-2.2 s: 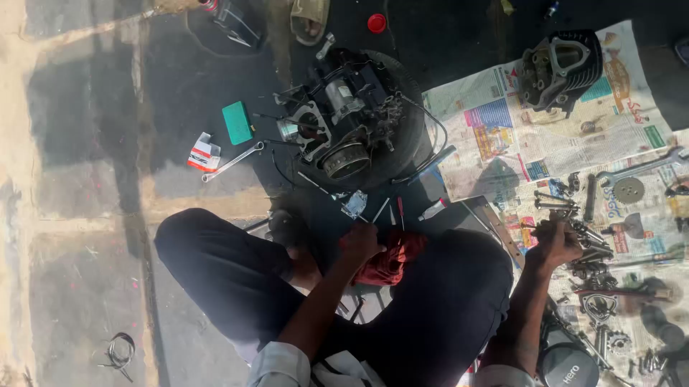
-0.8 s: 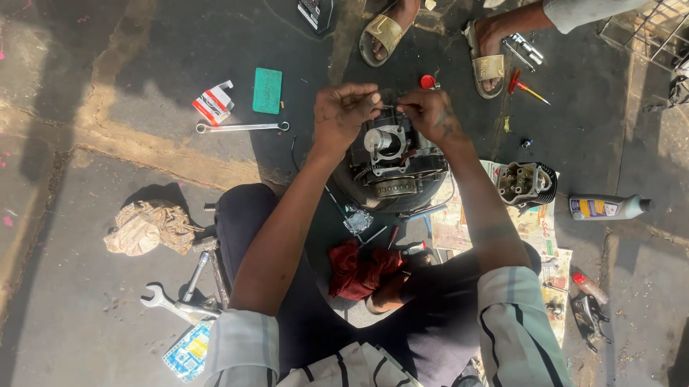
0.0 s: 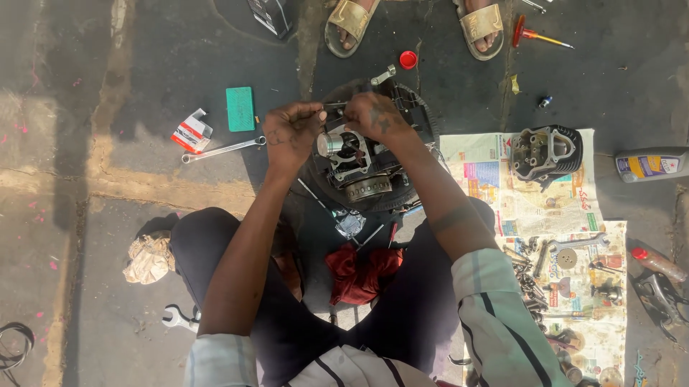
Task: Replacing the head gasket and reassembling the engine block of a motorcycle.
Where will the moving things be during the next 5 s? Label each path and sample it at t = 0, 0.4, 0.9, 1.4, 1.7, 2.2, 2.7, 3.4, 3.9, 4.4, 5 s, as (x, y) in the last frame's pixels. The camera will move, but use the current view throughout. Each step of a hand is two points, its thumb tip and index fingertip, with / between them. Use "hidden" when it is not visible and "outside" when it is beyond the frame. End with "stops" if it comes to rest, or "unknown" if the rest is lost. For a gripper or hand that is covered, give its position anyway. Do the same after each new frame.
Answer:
left hand: (324, 112)/(320, 105) (331, 112)/(329, 107) (334, 106)/(337, 99) (332, 124)/(326, 116) (335, 125)/(330, 115) (307, 149)/(308, 138) (302, 150)/(305, 141) (278, 125)/(283, 127) (311, 126)/(318, 130) (318, 126)/(322, 126) (312, 130)/(311, 125)
right hand: (348, 130)/(351, 120) (355, 139)/(345, 124) (347, 126)/(346, 119) (344, 126)/(345, 114) (350, 126)/(349, 115) (347, 131)/(347, 120) (344, 121)/(345, 112) (333, 117)/(324, 106) (324, 106)/(317, 96) (362, 110)/(356, 100) (346, 110)/(345, 99)

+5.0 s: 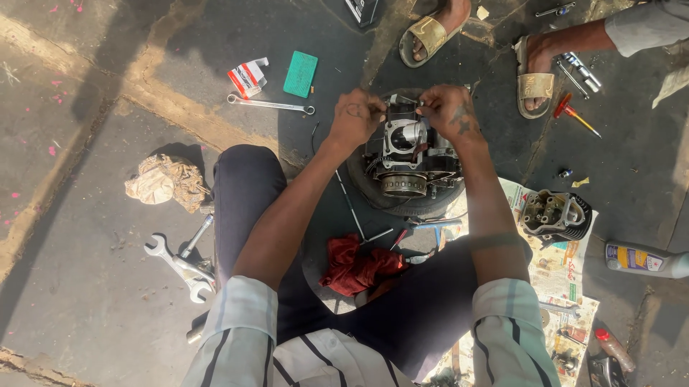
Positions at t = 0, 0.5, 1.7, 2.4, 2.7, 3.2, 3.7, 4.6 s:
motorcycle engine block: (413, 146) (413, 146) (421, 132) (410, 133) (415, 138) stops
left hand: (381, 113)/(383, 108) (382, 132)/(380, 129) (363, 136)/(355, 139) (352, 139)/(347, 141) (360, 148)/(361, 148) (361, 156)/(360, 155) (366, 137)/(364, 140) (366, 102)/(367, 95)
right hand: (417, 108)/(420, 97) (406, 122)/(413, 113) (486, 161)/(488, 150) (479, 173)/(486, 161) (468, 173)/(471, 159) stops

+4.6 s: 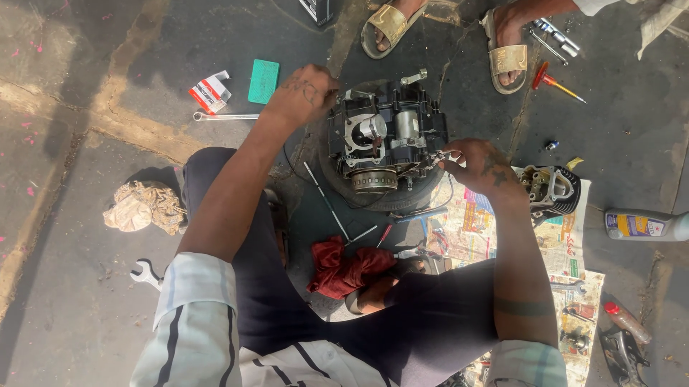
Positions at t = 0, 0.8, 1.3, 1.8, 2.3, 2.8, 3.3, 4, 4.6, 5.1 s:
motorcycle engine block: (388, 135) (379, 132) (371, 127) (374, 129) (380, 131) (376, 130) (369, 134) stops
left hand: (332, 98)/(334, 91) (331, 104)/(334, 95) (349, 104)/(349, 94) (346, 125)/(352, 125) (348, 126)/(337, 114) (347, 133)/(340, 123) (344, 131)/(350, 128) (345, 122)/(351, 116) (342, 120)/(335, 119) (344, 112)/(334, 117)
right hand: (440, 164)/(445, 150) (443, 166)/(449, 151) (436, 164)/(442, 149) (428, 164)/(432, 148) (429, 167)/(434, 150) (411, 159)/(413, 144) (387, 146)/(382, 112) (411, 117)/(417, 92) (371, 129)/(367, 118) (357, 114)/(358, 103)

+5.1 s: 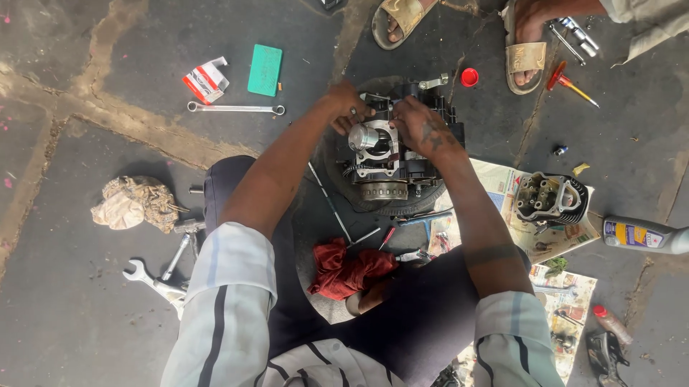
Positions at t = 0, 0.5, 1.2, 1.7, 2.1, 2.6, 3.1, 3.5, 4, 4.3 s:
left hand: (373, 116)/(360, 119) (380, 109)/(366, 111) (400, 93)/(391, 87) (391, 132)/(391, 120) (394, 132)/(399, 124) (395, 128)/(398, 128) (410, 150)/(423, 142) (368, 118)/(372, 110) (369, 141)/(386, 130) (368, 160)/(389, 137)
right hand: (394, 123)/(396, 112) (395, 106)/(399, 99) (405, 144)/(403, 136) (414, 147)/(403, 137) (401, 148)/(393, 147) (400, 148)/(395, 144) (436, 153)/(425, 139) (454, 171)/(448, 152) (457, 178)/(459, 156) (458, 176)/(459, 156)

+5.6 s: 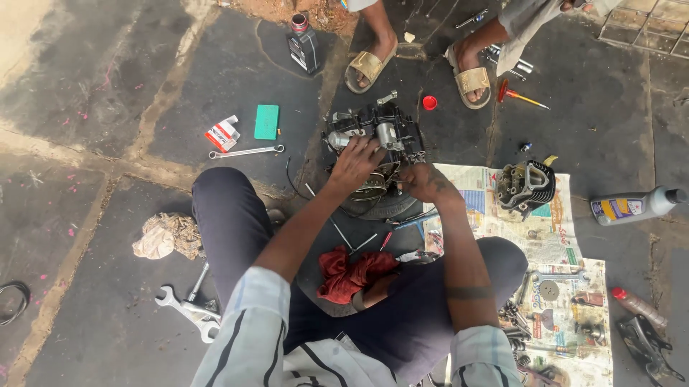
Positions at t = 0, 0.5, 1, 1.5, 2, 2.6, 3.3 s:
motorcycle engine block: (375, 151) (368, 149) (368, 149) (368, 149) (359, 158) (356, 146) (342, 129)
left hand: (367, 164)/(371, 158) (327, 196)/(324, 193) (347, 196)/(343, 198) (333, 159)/(337, 163) (326, 159)/(329, 160) (336, 156)/(334, 149) (337, 155)/(337, 151)
right hand: (403, 186)/(401, 179) (342, 247)/(325, 228) (258, 350)/(251, 322) (377, 178)/(379, 170) (396, 174)/(397, 162) (389, 203)/(393, 199) (368, 243)/(377, 237)

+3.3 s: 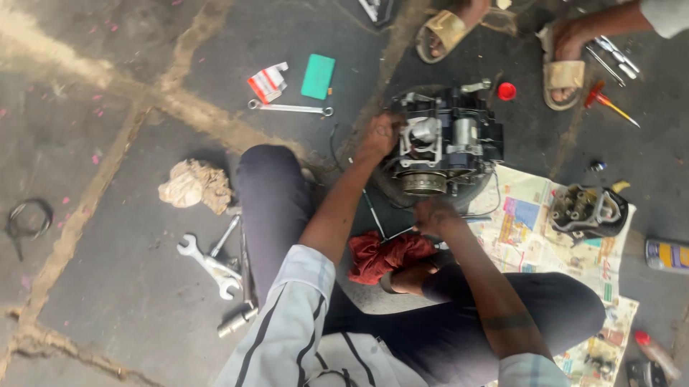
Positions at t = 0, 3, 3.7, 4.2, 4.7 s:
red rag: (385, 255) (464, 302) (456, 292) (403, 282) (386, 263)
right hand: (413, 228)/(422, 222) outside/(598, 375) (590, 373)/(592, 370) (492, 287)/(513, 273) outside

